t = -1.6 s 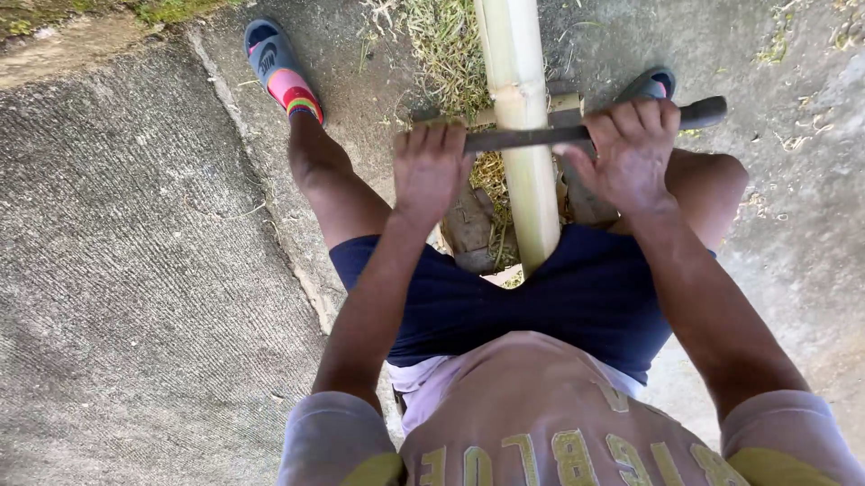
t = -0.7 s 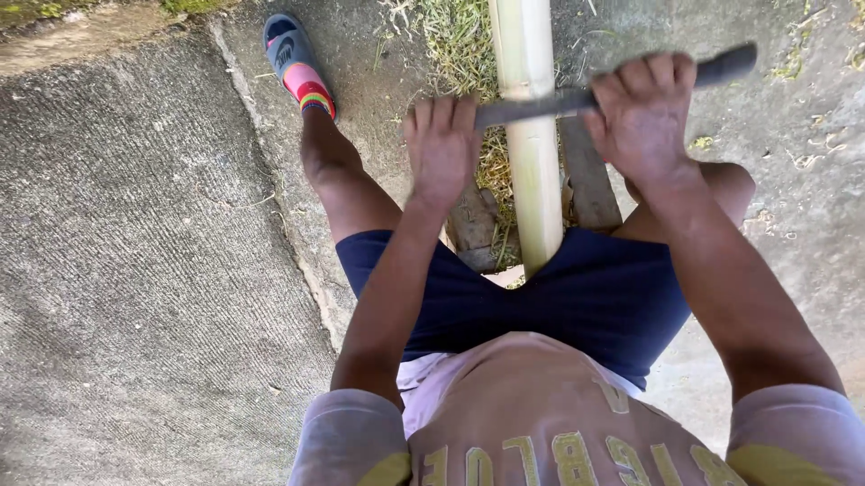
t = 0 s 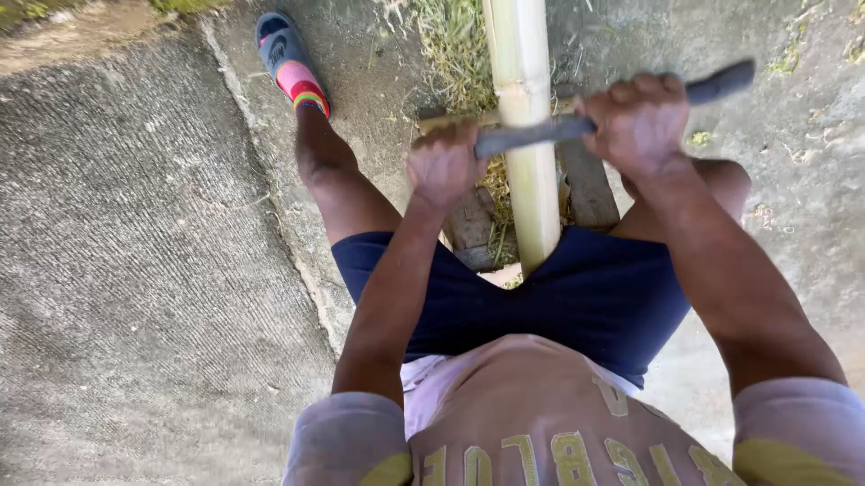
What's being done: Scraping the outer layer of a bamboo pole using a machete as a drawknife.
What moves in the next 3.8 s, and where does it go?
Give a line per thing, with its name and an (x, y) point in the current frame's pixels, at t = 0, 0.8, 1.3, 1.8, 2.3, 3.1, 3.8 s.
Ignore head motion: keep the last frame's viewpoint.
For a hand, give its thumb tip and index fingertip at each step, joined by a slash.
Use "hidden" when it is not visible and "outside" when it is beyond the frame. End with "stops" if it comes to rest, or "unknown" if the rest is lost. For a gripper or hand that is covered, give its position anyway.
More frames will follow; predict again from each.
machete: (568, 127) (569, 178) (564, 93) (561, 172) (553, 23) (527, 31) (522, 45)
left hand: (483, 130)/(467, 137) (487, 185)/(474, 181) (479, 95)/(458, 110) (478, 171)/(465, 181) (459, 48)/outside (530, 102)/(524, 79) (551, 116)/(499, 103)
right hand: (586, 106)/(601, 111) (581, 156)/(598, 164) (596, 79)/(601, 91) (577, 149)/(593, 158) (584, 27)/(589, 23) (551, 53)/(567, 60) (565, 65)/(575, 64)

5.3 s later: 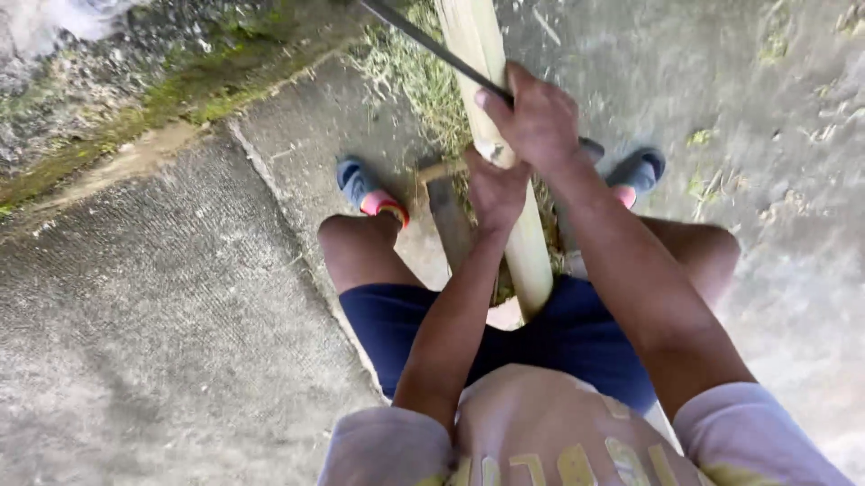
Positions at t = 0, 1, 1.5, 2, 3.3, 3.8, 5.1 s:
machete: (473, 74) (497, 122) (532, 204) (530, 210) (502, 154) (510, 197) (500, 153)
bamboo pole: (500, 159) (497, 184) stops
left hand: (535, 154)/(487, 149) (484, 196)/(454, 158) (457, 223)/(442, 205) (450, 218)/(440, 208) (426, 167)/(413, 172) (439, 207)/(428, 199) (429, 171)/(413, 156)
right hand: (478, 96)/(510, 91) (512, 144)/(535, 134) (573, 189)/(583, 175) (574, 172)/(591, 181) (551, 118)/(575, 141) (566, 157)/(579, 181) (568, 124)/(575, 146)

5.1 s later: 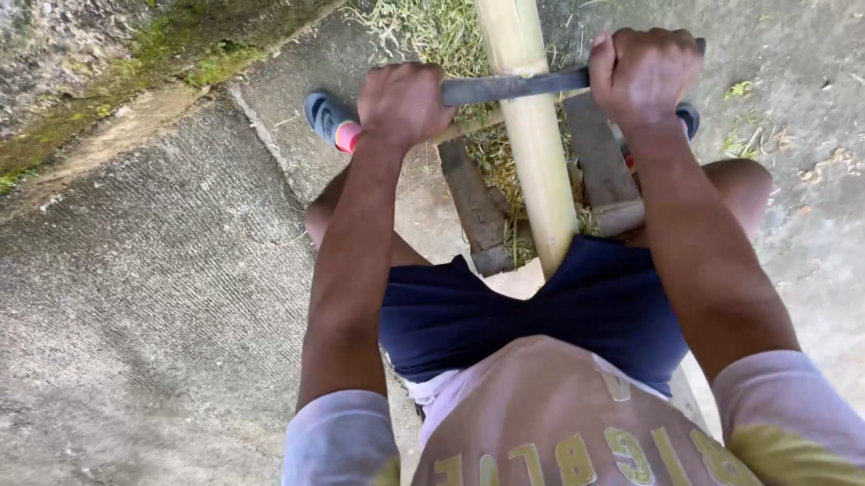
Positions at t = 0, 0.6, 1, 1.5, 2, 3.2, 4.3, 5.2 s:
machete: (532, 85) (525, 102) (521, 80) (522, 116) (523, 123) (516, 89) (520, 97) (556, 136)
left hand: (450, 112)/(432, 95) (444, 122)/(432, 105) (457, 109)/(417, 96) (452, 123)/(425, 110) (450, 126)/(434, 111) (433, 93)/(422, 90) (432, 71)/(424, 54) (470, 139)/(458, 154)
right hand: (614, 45)/(621, 72) (603, 51)/(615, 87) (599, 52)/(606, 83) (594, 76)/(601, 107) (599, 88)/(607, 114) (595, 68)/(599, 99) (596, 75)/(597, 101) (636, 87)/(648, 110)

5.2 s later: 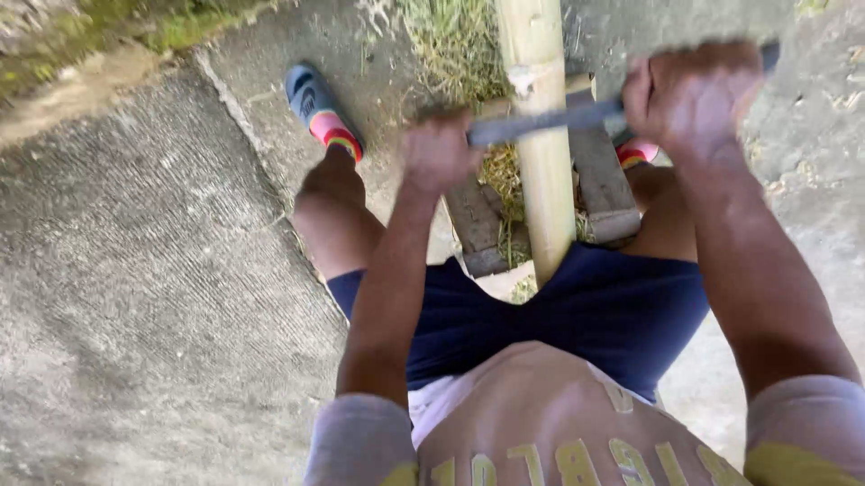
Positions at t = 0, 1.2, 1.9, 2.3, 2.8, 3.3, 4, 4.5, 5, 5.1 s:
machete: (568, 116) (575, 81) (566, 69) (566, 82) (566, 120) (566, 115) (558, 66) (548, 94) (553, 63) (568, 133)
left hand: (476, 115)/(462, 130) (484, 109)/(464, 118) (479, 102)/(458, 109) (472, 108)/(461, 108) (481, 124)/(463, 120) (476, 118)/(462, 125) (462, 85)/(450, 81) (463, 103)/(451, 91) (469, 75)/(444, 81) (478, 148)/(469, 141)
right hand: (656, 67)/(665, 93) (661, 43)/(671, 72) (652, 39)/(662, 70) (651, 51)/(658, 79) (647, 76)/(657, 105) (645, 70)/(653, 99) (642, 41)/(650, 71) (637, 64)/(641, 90) (636, 21)/(640, 51) (630, 75)/(648, 101)

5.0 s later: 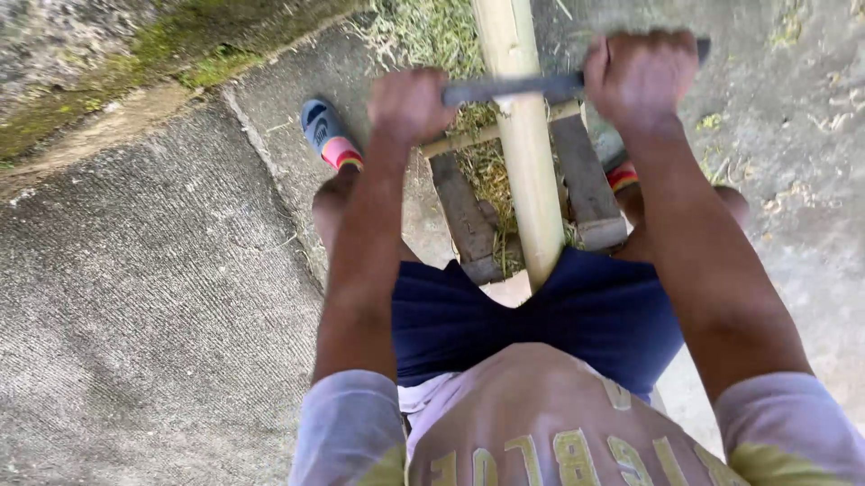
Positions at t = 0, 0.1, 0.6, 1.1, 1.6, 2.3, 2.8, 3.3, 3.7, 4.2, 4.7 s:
machete: (532, 84) (550, 148) (556, 120) (553, 93) (551, 142) (551, 131) (559, 100) (566, 101) (564, 110) (568, 148) (562, 150)
left hand: (455, 97)/(433, 103) (467, 164)/(458, 158) (477, 152)/(464, 152) (475, 123)/(460, 138) (478, 154)/(468, 165) (477, 151)/(470, 158) (477, 135)/(465, 138) (480, 129)/(467, 132) (474, 131)/(466, 132) (484, 146)/(467, 162) (477, 158)/(465, 156)
right hand: (607, 44)/(613, 71) (604, 94)/(622, 117) (613, 70)/(632, 96) (628, 47)/(639, 65) (599, 72)/(620, 85) (583, 65)/(623, 87) (623, 77)/(650, 100) (635, 55)/(651, 78) (648, 63)/(659, 81) (636, 99)/(654, 128) (624, 109)/(639, 131)

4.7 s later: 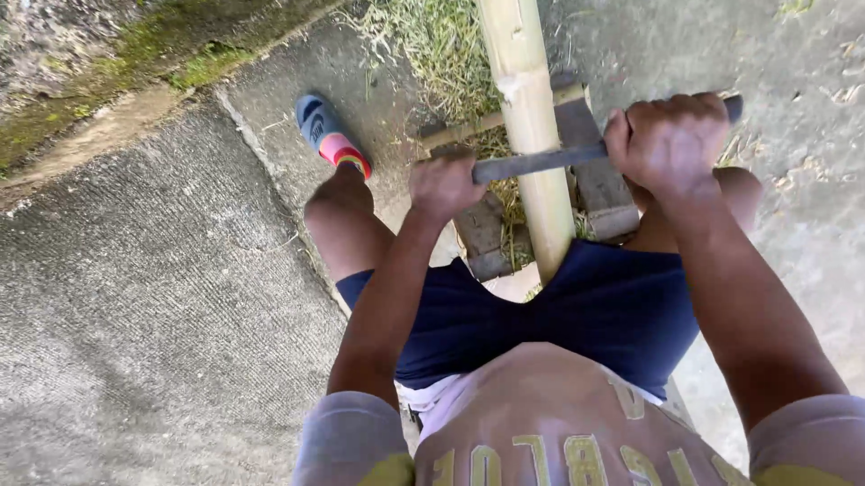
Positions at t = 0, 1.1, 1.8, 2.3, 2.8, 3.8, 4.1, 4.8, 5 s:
machete: (565, 157) (556, 108) (556, 113) (569, 132) (567, 107) (570, 134) (555, 94) (550, 74) (584, 42)
left hand: (480, 165)/(468, 163) (480, 136)/(471, 143) (489, 147)/(483, 154) (491, 151)/(475, 159) (482, 131)/(466, 137) (482, 141)/(468, 148) (465, 113)/(451, 113) (459, 74)/(441, 53) (493, 111)/(455, 58)
right hand: (627, 114)/(643, 136) (625, 44)/(651, 64) (600, 63)/(639, 80) (625, 77)/(654, 93) (648, 66)/(663, 87) (641, 90)/(655, 112) (631, 64)/(642, 86) (543, 90)/(582, 71) (572, 61)/(601, 68)

